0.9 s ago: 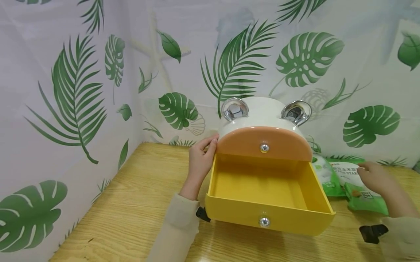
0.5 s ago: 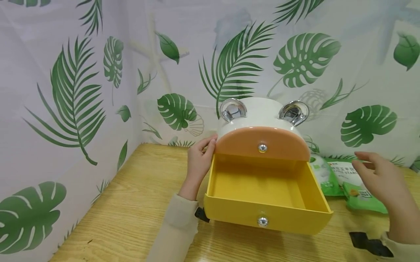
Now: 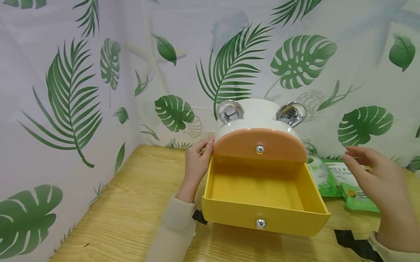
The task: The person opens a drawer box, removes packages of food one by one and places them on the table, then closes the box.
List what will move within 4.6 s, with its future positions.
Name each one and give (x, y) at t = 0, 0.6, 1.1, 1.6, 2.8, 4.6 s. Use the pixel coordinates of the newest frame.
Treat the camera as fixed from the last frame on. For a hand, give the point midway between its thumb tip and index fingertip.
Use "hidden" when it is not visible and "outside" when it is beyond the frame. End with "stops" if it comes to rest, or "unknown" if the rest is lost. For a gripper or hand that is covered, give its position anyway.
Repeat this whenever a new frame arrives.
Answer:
yellow drawer with silver knob: (262, 197) (262, 197) (262, 197) (262, 197) (262, 198) (261, 185)
right hand: (341, 150) (333, 148) (311, 171) (281, 194) (257, 231) (257, 200)

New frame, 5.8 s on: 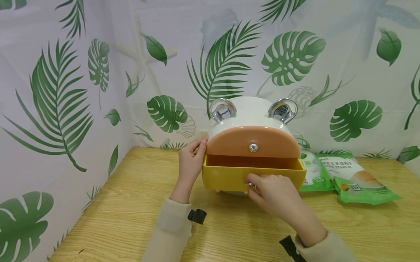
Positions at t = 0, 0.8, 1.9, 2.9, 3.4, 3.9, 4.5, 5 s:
grey drawer with silver knob: (235, 192) (235, 192) (235, 192) (235, 192) (245, 187) (245, 188) (246, 189) (248, 191)
right hand: (251, 182) (250, 176) (249, 173) (248, 189) (246, 189) (248, 189) (248, 191) (248, 193)

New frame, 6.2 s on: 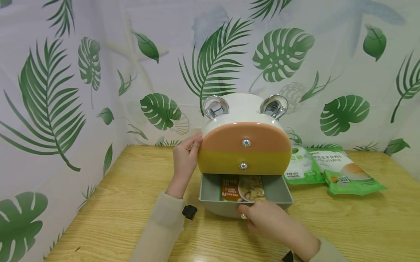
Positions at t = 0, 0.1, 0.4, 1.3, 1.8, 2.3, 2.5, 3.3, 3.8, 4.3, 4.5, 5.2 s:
orange and green soup packet: (242, 188) (242, 188) (242, 188) (242, 188) (242, 188) (242, 188) (242, 188) (242, 188) (238, 196) stops
right hand: (248, 211) (248, 212) (250, 220) (251, 231) (248, 202) (244, 203) (244, 206) (243, 205) (240, 199) (242, 201) (244, 204) (248, 203)

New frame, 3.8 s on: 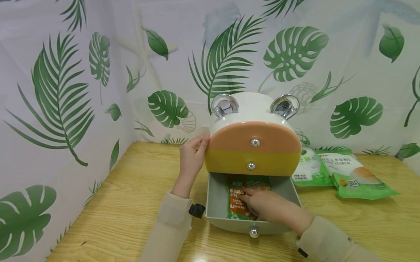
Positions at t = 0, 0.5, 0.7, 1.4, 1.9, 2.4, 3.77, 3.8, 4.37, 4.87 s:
orange and green soup packet: (248, 197) (249, 197) (249, 197) (248, 196) (247, 188) (248, 187) (322, 180) (325, 180) (353, 186) (343, 186)
right hand: (246, 199) (248, 202) (251, 205) (255, 204) (258, 188) (262, 182) (352, 176) (354, 176) (373, 178) (365, 177)

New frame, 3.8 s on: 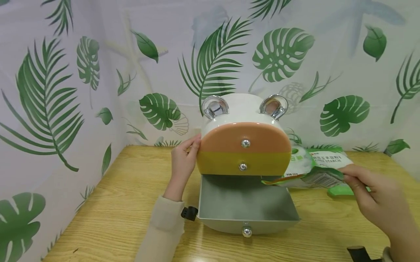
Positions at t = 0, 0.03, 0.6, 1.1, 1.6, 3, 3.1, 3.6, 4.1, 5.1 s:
orange and green soup packet: (307, 178) (310, 178) (338, 182) (331, 183) (321, 193) (319, 208) (319, 208) (323, 208) stops
right hand: (338, 173) (340, 173) (359, 175) (352, 174) (331, 182) (326, 217) (325, 217) (316, 198) (308, 178) (285, 181)

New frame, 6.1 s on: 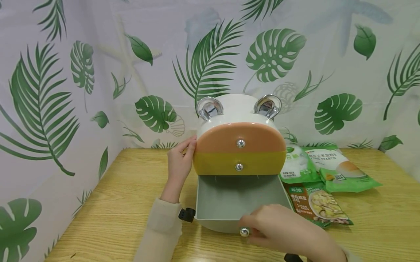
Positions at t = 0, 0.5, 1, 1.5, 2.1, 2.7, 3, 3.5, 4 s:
grey drawer with silver knob: (243, 205) (244, 205) (244, 205) (244, 202) (242, 196) (241, 190) (240, 189) (239, 185) (239, 184)
right hand: (247, 228) (246, 244) (248, 240) (248, 234) (245, 217) (241, 204) (239, 199) (237, 191) (237, 189)

